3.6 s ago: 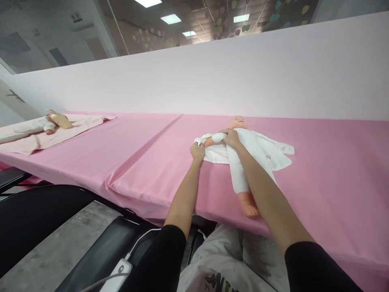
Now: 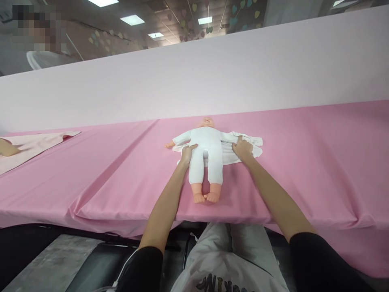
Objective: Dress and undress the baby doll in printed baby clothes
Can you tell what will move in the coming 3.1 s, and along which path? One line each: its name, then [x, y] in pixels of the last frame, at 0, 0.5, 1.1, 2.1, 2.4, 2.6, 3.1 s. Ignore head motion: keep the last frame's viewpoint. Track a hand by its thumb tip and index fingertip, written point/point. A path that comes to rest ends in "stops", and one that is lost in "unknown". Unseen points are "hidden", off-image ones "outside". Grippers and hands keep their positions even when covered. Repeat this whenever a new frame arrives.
baby doll with white cloth body: [208, 144] [204, 144] [202, 144] stops
right hand: [234, 143]/[240, 139] [237, 141]/[240, 140] [241, 143]/[243, 139] [249, 142]/[244, 143] [246, 138]/[244, 142] [246, 138]/[249, 138] [249, 142]/[243, 140]

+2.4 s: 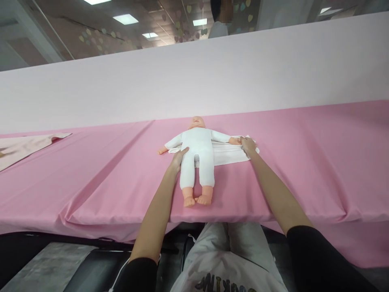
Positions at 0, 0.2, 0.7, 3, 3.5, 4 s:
baby doll with white cloth body: [197, 144] [198, 144] [197, 143] [154, 128] [153, 132] [157, 134]
right hand: [242, 139]/[240, 142] [241, 138]/[245, 139] [245, 142]/[239, 140] [160, 122]/[168, 120] [158, 127]/[171, 126] [173, 132]/[172, 129]

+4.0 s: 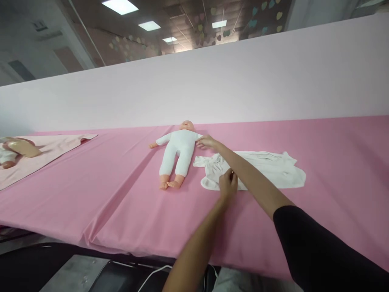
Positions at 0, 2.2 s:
white printed baby shirt: [255, 170] [356, 282]
left hand: [237, 173]/[240, 172] [284, 203]/[292, 198]

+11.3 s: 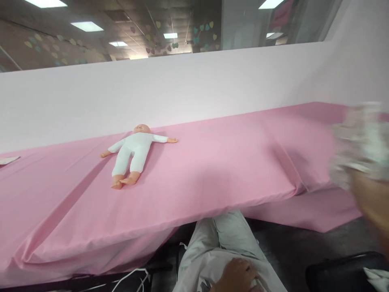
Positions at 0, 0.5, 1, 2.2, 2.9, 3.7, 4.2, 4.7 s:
white printed baby shirt: hidden [242, 154] [246, 139] [179, 138] [201, 154] [203, 172] [193, 153] [194, 153]
white printed baby pants: hidden [263, 166] [247, 161] stops
left hand: outside/[257, 280] outside/[255, 280] [255, 275]/[263, 265] [160, 76]/[164, 70] [194, 148]/[193, 150] [156, 156]/[153, 157] [176, 155]/[171, 149] [171, 158]/[170, 157]

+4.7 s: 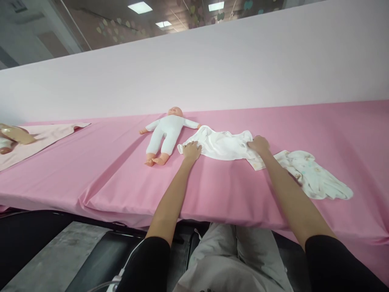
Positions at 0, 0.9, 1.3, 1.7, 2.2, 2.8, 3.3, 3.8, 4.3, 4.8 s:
baby doll with white cloth body: [169, 127] [169, 127] [169, 127] [169, 127] [159, 125] [155, 121] [156, 101] [225, 131] [224, 134] [223, 136]
left hand: [200, 146]/[198, 144] [196, 146]/[196, 148] [203, 147]/[199, 143] [161, 131]/[156, 126] [164, 138]/[156, 134] [163, 137]/[156, 130] [160, 119]/[154, 112] [219, 138]/[214, 125] [216, 140]/[211, 132] [216, 143]/[211, 135]
right hand: [248, 143]/[253, 142] [256, 137]/[259, 135] [244, 139]/[245, 136] [239, 138]/[238, 135] [188, 129]/[189, 127] [174, 122]/[177, 123] [185, 104]/[186, 105] [239, 128]/[238, 129] [234, 132]/[234, 134] [233, 133]/[233, 136]

